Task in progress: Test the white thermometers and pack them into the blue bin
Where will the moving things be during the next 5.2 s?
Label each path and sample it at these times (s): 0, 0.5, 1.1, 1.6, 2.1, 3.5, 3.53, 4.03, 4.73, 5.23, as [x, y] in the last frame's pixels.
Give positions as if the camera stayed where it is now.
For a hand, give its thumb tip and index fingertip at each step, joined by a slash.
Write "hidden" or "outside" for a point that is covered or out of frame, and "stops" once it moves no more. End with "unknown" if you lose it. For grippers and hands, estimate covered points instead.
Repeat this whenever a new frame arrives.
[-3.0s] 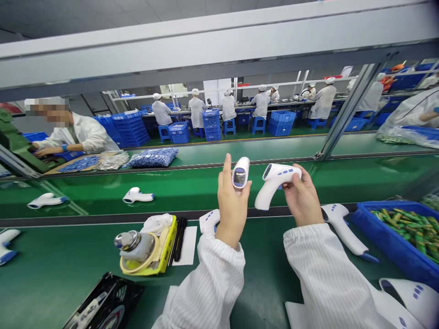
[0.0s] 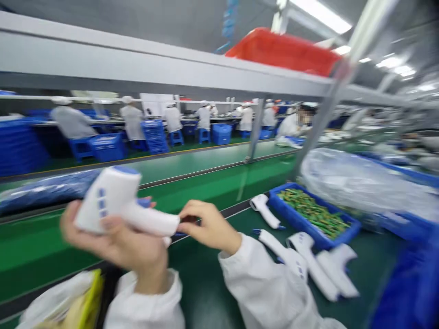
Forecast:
white infrared thermometer: [123, 206] [147, 207] [165, 209] [179, 211] [192, 211] [201, 212] [201, 213] [183, 204] [187, 198] [207, 198]
green battery: hidden hidden hidden [294, 187] [210, 229] [216, 228] [216, 227] hidden hidden hidden
green battery: hidden hidden hidden hidden [220, 239] [203, 228] [202, 227] hidden hidden hidden
right hand: [174, 231]/[179, 229] [310, 162]/[309, 164] [298, 211]/[299, 209] [292, 181]/[296, 185] [219, 225]/[226, 226] [216, 228]/[201, 228] [216, 229]/[198, 231] [206, 200]/[204, 199] [211, 189]/[212, 182] [211, 186]/[208, 179]

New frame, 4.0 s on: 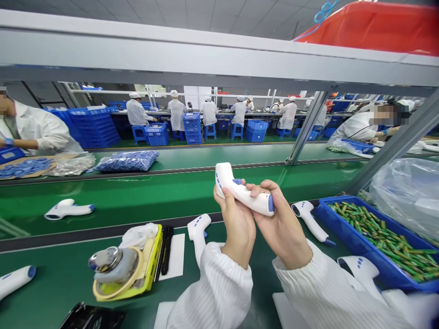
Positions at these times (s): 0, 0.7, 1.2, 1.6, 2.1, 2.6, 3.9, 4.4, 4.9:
white infrared thermometer: [240, 190] [239, 186] [256, 190] [240, 195] [256, 203] [241, 204] [256, 198] [264, 194] [211, 195]
left hand: [223, 187]/[225, 180] [249, 186]/[239, 173] [266, 194]/[257, 177] [229, 179]/[246, 186] [233, 184]/[250, 191] [219, 184]/[233, 183] [254, 186]/[232, 174] [275, 195]/[261, 179] [212, 181]/[202, 176]
right hand: [270, 190]/[265, 189] [262, 183]/[262, 177] [264, 180]/[258, 173] [253, 228]/[243, 215] [267, 246]/[255, 228] [285, 262]/[286, 268] unknown

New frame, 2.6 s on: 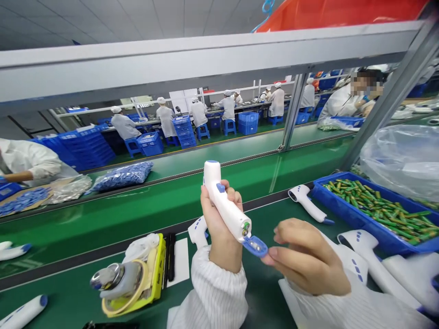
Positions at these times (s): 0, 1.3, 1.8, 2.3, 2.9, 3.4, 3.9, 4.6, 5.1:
white infrared thermometer: [224, 201] [230, 194] [243, 187] [199, 196] [203, 235] [191, 242] stops
white infrared thermometer: [198, 232] [198, 232] [198, 232] [199, 232] [241, 194] [257, 187] [263, 189] [261, 189] [257, 188]
left hand: [205, 186]/[217, 181] [234, 182]/[214, 174] [255, 187]/[242, 174] [199, 183]/[190, 180] [208, 219]/[203, 217] [270, 193]/[255, 172] [278, 196]/[259, 168] [276, 195]/[256, 169] [270, 192]/[251, 170]

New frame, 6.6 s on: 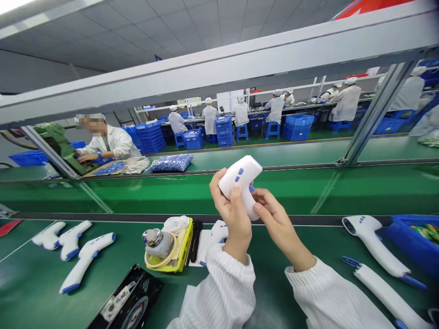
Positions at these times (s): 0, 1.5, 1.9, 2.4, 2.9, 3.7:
white infrared thermometer: [241, 183] [188, 208] stops
left hand: [236, 184]/[224, 173] [161, 263]/[166, 264] [161, 255]/[166, 257] [162, 252]/[168, 255] [166, 250]/[171, 252] [163, 251]/[167, 254]

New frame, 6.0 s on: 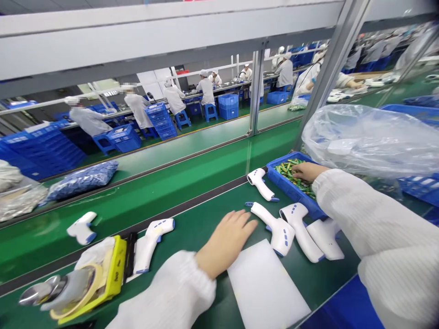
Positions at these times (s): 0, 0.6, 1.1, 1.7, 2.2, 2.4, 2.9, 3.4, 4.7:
white infrared thermometer: [274, 228] [196, 191] [141, 196] [164, 194] [165, 192] [168, 192] [174, 191] [179, 189] [224, 238]
white infrared thermometer: [261, 184] [261, 184] [261, 184] [261, 184] [261, 184] [261, 184] [261, 184] [261, 184] [251, 176]
green battery: hidden [246, 153] [146, 226] [189, 210] [191, 206] [193, 205] [200, 202] hidden hidden
left hand: [243, 232]/[257, 226] [204, 194]/[179, 169] [137, 183]/[149, 175] [157, 180]/[168, 181] [158, 181]/[166, 180] [160, 180]/[169, 181] [166, 182]/[167, 180] [179, 184]/[165, 179] [249, 174]/[242, 164]
right hand: [289, 163]/[293, 165] [250, 144]/[247, 155] [147, 237]/[159, 253] [175, 203]/[173, 190] [181, 201]/[195, 203] [183, 197]/[195, 201] [183, 198]/[186, 202] [202, 190]/[199, 188] [304, 172]/[302, 174]

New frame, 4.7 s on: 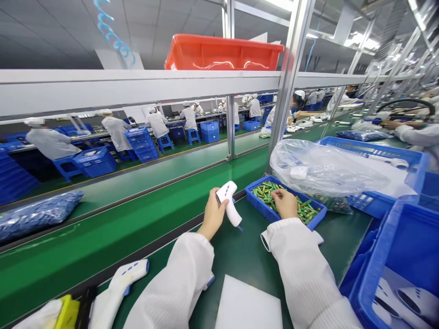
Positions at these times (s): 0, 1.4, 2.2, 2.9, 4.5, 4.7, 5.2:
white infrared thermometer: [228, 201] [188, 230] [188, 233] [218, 231] [221, 229] stops
white infrared thermometer: [265, 240] [265, 240] [265, 240] [265, 240] [175, 248] [171, 255] [172, 249]
white infrared thermometer: [318, 238] [318, 238] [318, 238] [318, 238] [318, 238] [303, 246] [293, 274]
green battery: [276, 195] [218, 245] [215, 243] hidden hidden hidden hidden
green battery: hidden [205, 245] [215, 235] hidden hidden hidden hidden
green batteries: hidden hidden hidden hidden [298, 231] [300, 237] [302, 256]
left hand: [226, 199]/[220, 190] [172, 224]/[172, 205] [182, 227]/[183, 210] [219, 226]/[211, 211] [180, 236]/[174, 227] [176, 240]/[170, 235] [210, 257]/[207, 235]
right hand: [273, 194]/[272, 196] [222, 240]/[208, 240] [220, 250]/[194, 230] [271, 205]/[268, 206] [294, 232]/[291, 231] [293, 254]/[291, 245] [286, 278]/[289, 269]

